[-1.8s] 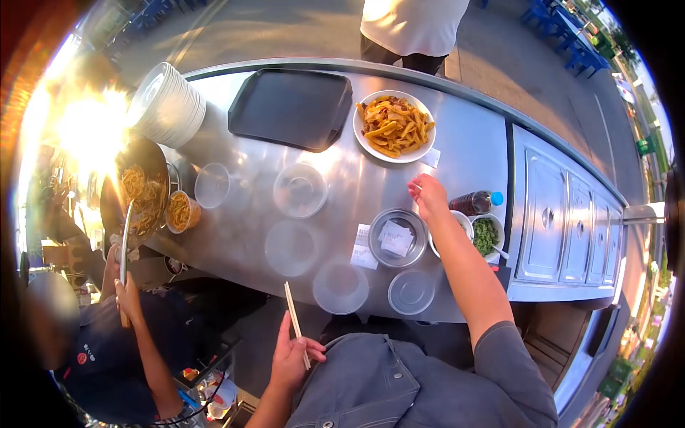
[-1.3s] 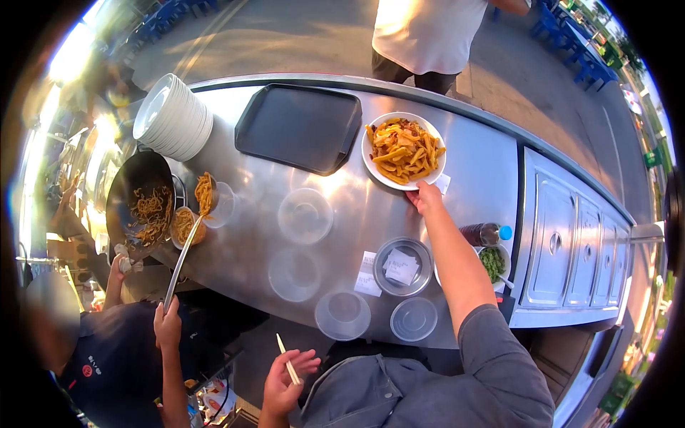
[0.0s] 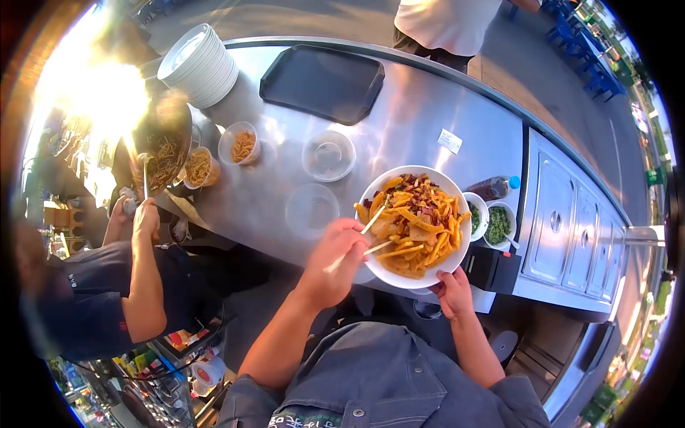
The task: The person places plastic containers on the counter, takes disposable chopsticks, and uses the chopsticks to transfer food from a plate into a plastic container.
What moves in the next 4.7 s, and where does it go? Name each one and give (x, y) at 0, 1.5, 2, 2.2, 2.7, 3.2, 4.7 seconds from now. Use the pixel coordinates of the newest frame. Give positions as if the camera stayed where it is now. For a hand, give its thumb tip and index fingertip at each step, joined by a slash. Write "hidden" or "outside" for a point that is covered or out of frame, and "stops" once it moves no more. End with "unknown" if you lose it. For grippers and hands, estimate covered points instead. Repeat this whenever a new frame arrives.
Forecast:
white plate of stir-fried food: (413, 227) (385, 244) (381, 241) (386, 243) (387, 245) (380, 243) (392, 248)
pair of wooden chopsticks: (358, 244) (328, 253) (296, 260) (276, 237) (300, 252) (331, 250) (335, 284)
left hand: (358, 245)/(365, 248) (331, 255)/(335, 253) (299, 257)/(304, 254) (273, 235)/(279, 235) (280, 241)/(301, 250) (311, 238)/(328, 246) (338, 280)/(344, 284)
right hand: (439, 272)/(438, 259) (412, 286)/(411, 272) (409, 283)/(409, 270) (413, 284)/(413, 272) (415, 286)/(415, 273) (407, 283)/(407, 270) (417, 290)/(418, 277)

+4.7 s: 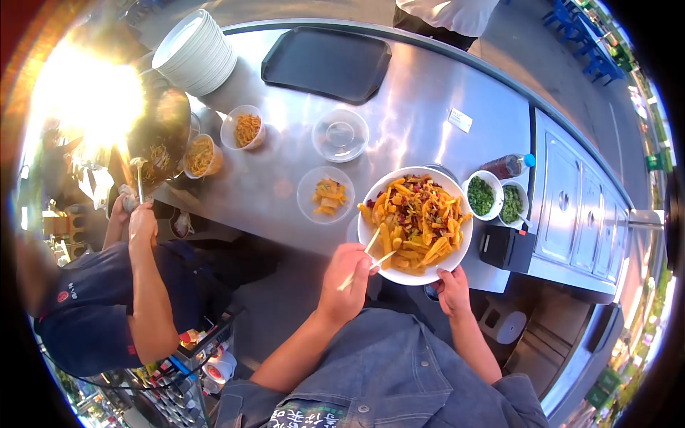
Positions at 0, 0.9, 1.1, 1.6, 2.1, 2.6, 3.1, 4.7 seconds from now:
white plate of stir-fried food: (415, 226) (439, 247) (438, 251) (422, 262) (412, 256) (394, 238) (381, 206) hidden
pair of wooden chopsticks: (363, 265) (334, 255) (338, 249) (368, 299) (366, 258) (311, 250) (320, 254) (323, 207)
left hand: (366, 261)/(372, 264) (329, 251)/(339, 252) (334, 247)/(341, 249) (371, 300)/(375, 298) (353, 247)/(364, 249) (302, 246)/(315, 242) (327, 258)/(330, 253) (330, 216)/(329, 205)
right hand: (440, 269)/(439, 256) (450, 293)/(454, 280) (448, 297)/(451, 284) (430, 309)/(434, 296) (429, 299)/(430, 286) (421, 282)/(420, 268) (406, 256)/(407, 241) unknown

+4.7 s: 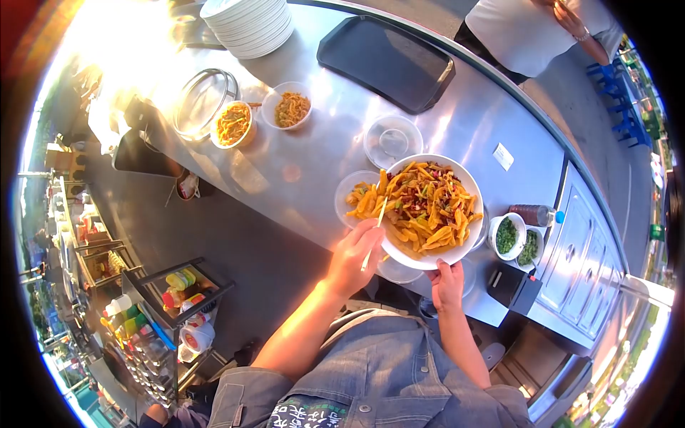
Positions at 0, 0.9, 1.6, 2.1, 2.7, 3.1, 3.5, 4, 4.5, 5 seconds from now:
pair of wooden chopsticks: (375, 232) (373, 227) (337, 219) (359, 229) (371, 249) (350, 231) (350, 229) (355, 230) (347, 227) (345, 227)
left hand: (379, 241)/(382, 233) (375, 230)/(378, 225) (339, 222)/(346, 220) (364, 230)/(367, 228) (377, 253)/(381, 250) (353, 237)/(357, 234) (353, 233)/(358, 229) (361, 234)/(364, 228) (354, 228)/(356, 223) (349, 227)/(354, 224)

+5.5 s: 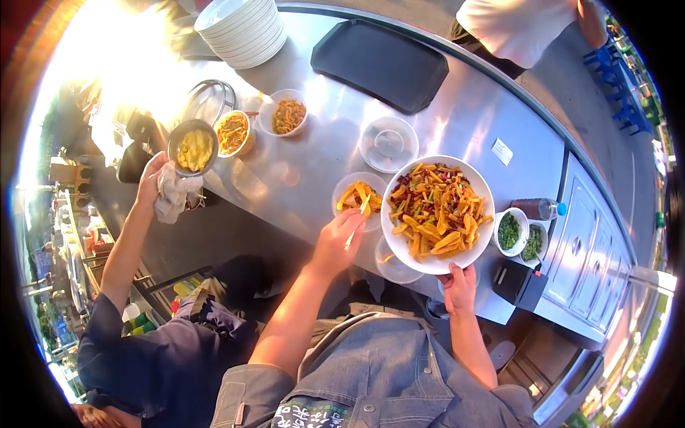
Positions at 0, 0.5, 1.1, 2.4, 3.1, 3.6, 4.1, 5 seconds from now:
pair of wooden chopsticks: (358, 221) (348, 228) (353, 232) (351, 191) (337, 195) (363, 225) (353, 235) (309, 221)
left hand: (359, 226)/(362, 219) (348, 228)/(355, 222) (355, 235)/(362, 227) (352, 184)/(361, 184) (338, 192)/(347, 192) (370, 241)/(378, 231) (354, 240)/(361, 230) (297, 222)/(307, 215)

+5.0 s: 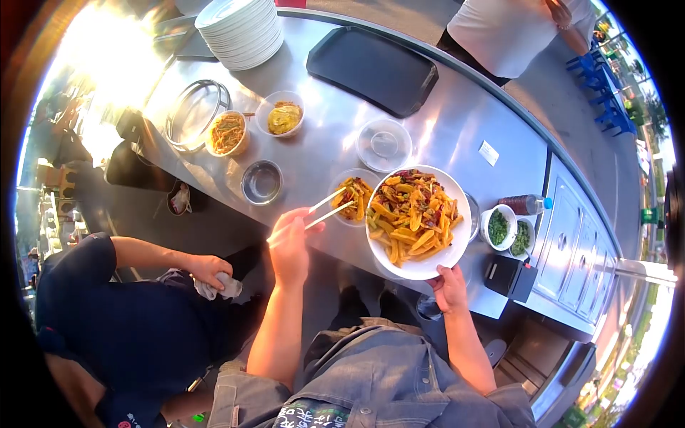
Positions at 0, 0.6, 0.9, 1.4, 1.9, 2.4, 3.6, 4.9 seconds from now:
white plate of stir-fried food: (418, 221) (428, 224) (420, 211) (411, 207) (418, 219) (416, 215) stops
pair of wooden chopsticks: (311, 217) (397, 235) (381, 202) (375, 210) (388, 231) (351, 216) (367, 200) (373, 181)
left hand: (299, 218)/(309, 212) (399, 233)/(406, 229) (385, 200)/(389, 199) (359, 205)/(371, 205) (369, 227)/(382, 227) (328, 214)/(343, 212) (376, 198)/(376, 196) (377, 172)/(383, 178)
right hand: (441, 267)/(440, 253) (458, 261)/(454, 247) (453, 248)/(449, 234) (442, 248)/(440, 234) (448, 258)/(444, 242) (447, 254)/(444, 240) (449, 244)/(446, 231) (447, 245)/(444, 232)

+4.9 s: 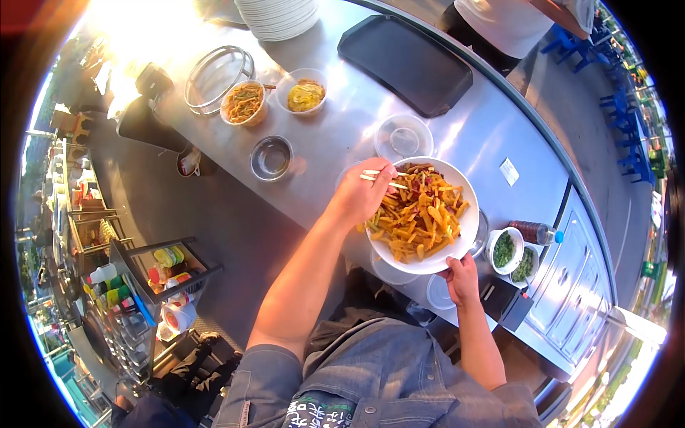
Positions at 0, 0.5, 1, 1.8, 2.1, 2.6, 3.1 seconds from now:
white plate of stir-fried food: (422, 215) (422, 212) (423, 211) (428, 211) (432, 213) (436, 214) (439, 214)
pair of wooden chopsticks: (383, 178) (354, 181) (378, 202) (337, 202) (331, 206) (339, 214) (344, 202)
left hand: (390, 169)/(395, 176) (359, 172)/(363, 181) (382, 200)/(387, 201) (334, 192)/(341, 196) (329, 198)/(334, 203) (335, 203)/(342, 213) (334, 190)/(346, 197)
right hand: (448, 258)/(448, 244) (449, 255)/(449, 242) (450, 255)/(450, 241) (455, 255)/(455, 242) (457, 258)/(458, 244) (461, 259)/(460, 245) (463, 259)/(464, 246)

